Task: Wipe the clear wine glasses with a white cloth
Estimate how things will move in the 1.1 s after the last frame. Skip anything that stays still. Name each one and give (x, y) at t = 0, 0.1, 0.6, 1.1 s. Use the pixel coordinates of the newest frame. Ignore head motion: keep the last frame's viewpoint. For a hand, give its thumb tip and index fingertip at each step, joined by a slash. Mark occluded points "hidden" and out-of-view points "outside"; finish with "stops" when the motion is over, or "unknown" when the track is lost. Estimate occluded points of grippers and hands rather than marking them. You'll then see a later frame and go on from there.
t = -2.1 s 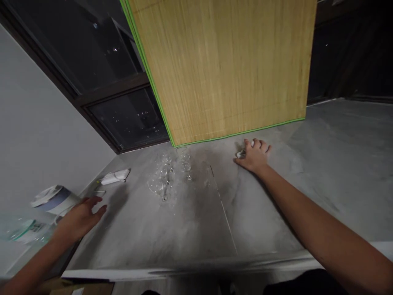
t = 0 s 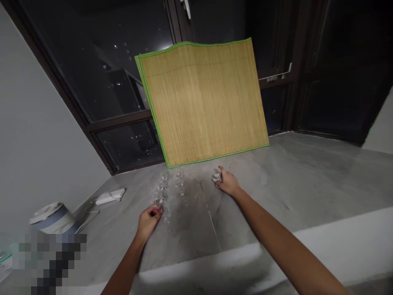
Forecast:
right hand: (219, 181)/(220, 167) (218, 180)/(219, 166) (224, 177)/(229, 166) (223, 179)/(226, 167)

